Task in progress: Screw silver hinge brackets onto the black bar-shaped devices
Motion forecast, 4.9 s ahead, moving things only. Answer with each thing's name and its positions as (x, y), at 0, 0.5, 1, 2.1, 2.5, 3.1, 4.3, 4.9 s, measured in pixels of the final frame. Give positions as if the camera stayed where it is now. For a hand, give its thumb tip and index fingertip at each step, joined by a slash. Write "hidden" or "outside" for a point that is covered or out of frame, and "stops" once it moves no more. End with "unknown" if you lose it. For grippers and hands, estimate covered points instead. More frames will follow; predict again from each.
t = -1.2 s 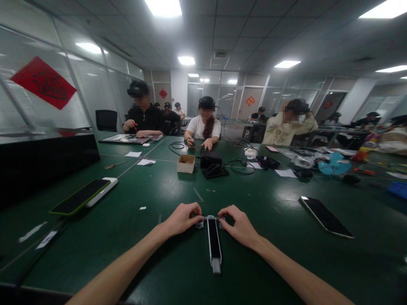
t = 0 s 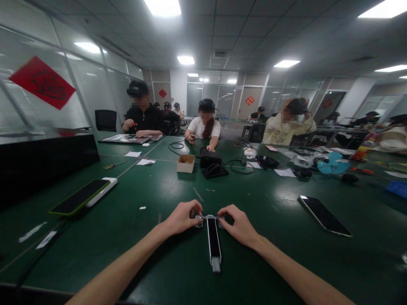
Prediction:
black bar-shaped device with silver frame: (214, 241) (214, 240) (214, 240) hidden hidden hidden (283, 200) (283, 201)
silver hinge bracket: (199, 223) (199, 222) (199, 222) (255, 187) (265, 186) stops
left hand: (200, 220)/(202, 214) (195, 212)/(201, 208) (194, 210)/(200, 207) (185, 204)/(190, 204) (187, 206)/(191, 206) stops
right hand: (221, 218)/(218, 217) (221, 218)/(218, 217) (221, 218)/(218, 215) (263, 193)/(262, 191) (270, 184)/(269, 182) (269, 183)/(266, 183) stops

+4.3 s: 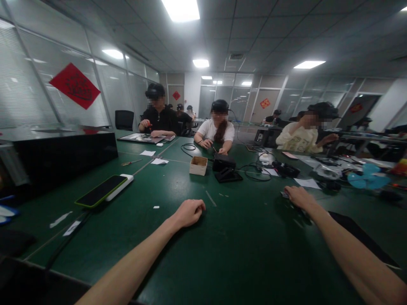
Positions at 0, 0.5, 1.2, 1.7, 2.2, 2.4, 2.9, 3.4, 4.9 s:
right hand: (288, 193)/(286, 193) (286, 192)/(285, 193) (284, 191)/(284, 192) (284, 189)/(282, 187) (311, 198)/(308, 201) (308, 196)/(304, 197) (306, 197)/(304, 198) (308, 197)/(304, 199) (303, 189)/(303, 192)

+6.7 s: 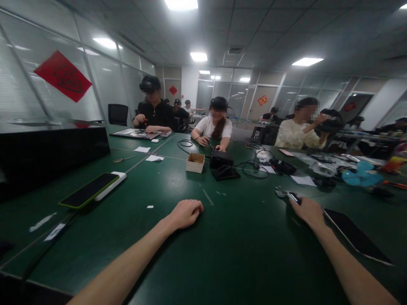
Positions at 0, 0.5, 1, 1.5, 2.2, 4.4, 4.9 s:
black bar-shaped device with silver frame: (299, 202) (301, 202) (300, 203) (301, 203) (300, 203) hidden (312, 212)

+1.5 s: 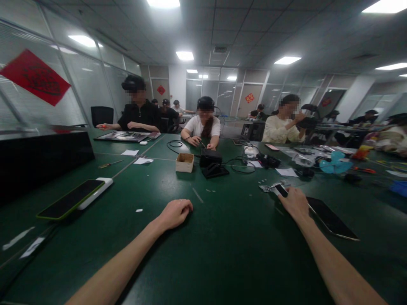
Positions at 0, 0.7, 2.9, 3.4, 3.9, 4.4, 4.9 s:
black bar-shaped device with silver frame: (284, 193) (282, 194) hidden (293, 200) (260, 212) (215, 227) (205, 235)

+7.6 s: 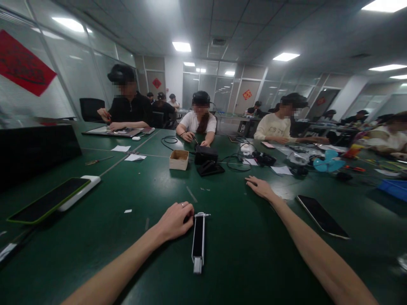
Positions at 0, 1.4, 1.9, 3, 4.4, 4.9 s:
right hand: (248, 183)/(245, 179) (256, 203)/(258, 207) (259, 208)/(259, 214) (215, 216)/(210, 215) (212, 221)/(210, 219) (208, 222)/(206, 220)

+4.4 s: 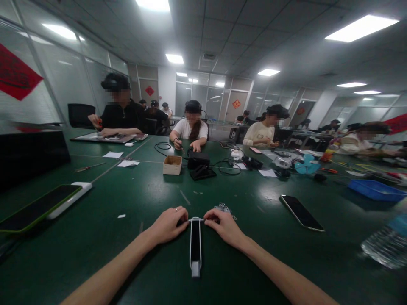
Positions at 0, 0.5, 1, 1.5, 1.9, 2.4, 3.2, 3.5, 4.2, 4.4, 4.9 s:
right hand: (205, 222)/(203, 220) (201, 223)/(199, 221) (207, 223)/(202, 212) (233, 204)/(228, 202) (228, 201)/(225, 204) (225, 206)/(227, 207) (206, 222)/(205, 222) (204, 222)/(203, 221) (204, 219)/(203, 220) (206, 217)/(202, 218) (207, 216)/(202, 217)

